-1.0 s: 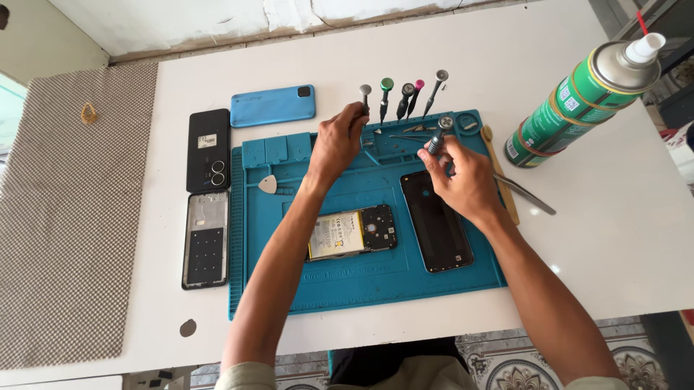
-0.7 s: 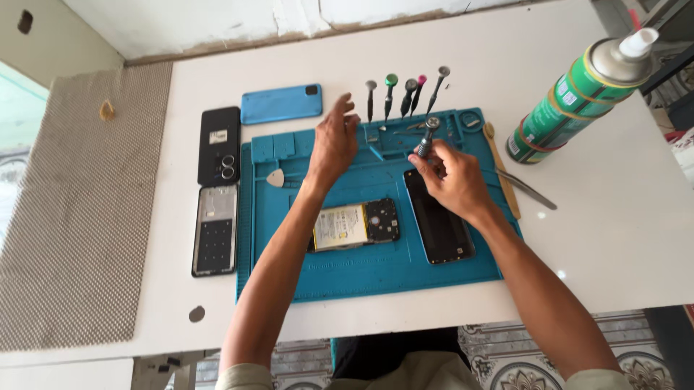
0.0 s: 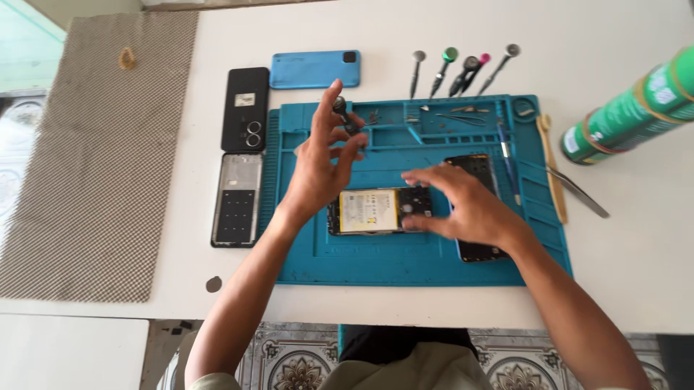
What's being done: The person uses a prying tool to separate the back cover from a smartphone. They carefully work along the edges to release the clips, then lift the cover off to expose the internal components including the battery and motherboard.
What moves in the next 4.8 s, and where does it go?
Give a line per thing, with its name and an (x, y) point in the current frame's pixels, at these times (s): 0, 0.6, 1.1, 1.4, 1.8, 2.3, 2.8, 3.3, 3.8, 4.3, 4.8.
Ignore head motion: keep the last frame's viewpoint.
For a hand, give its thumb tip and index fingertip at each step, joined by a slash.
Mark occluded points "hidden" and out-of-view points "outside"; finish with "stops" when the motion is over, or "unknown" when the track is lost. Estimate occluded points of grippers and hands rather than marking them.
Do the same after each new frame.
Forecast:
dark gray precision screwdriver with silver cap: (348, 120) (365, 150) (394, 165) (404, 172) (400, 168) (396, 164) (397, 163) (397, 163) (398, 169) stops
left hand: (361, 142)/(334, 87) (377, 168)/(358, 122) (401, 182)/(397, 140) (399, 188)/(413, 147) (416, 181)/(420, 141) (396, 183)/(402, 138) (401, 184)/(415, 143) (403, 184)/(407, 139) (400, 190)/(406, 145) stops
right hand: (407, 226)/(403, 177) (405, 238)/(404, 176) (406, 240)/(419, 155) (406, 239)/(420, 153) (404, 240)/(415, 156) (404, 241)/(415, 155) (405, 241)/(416, 154) (406, 242)/(418, 154) (414, 246)/(423, 150) stops

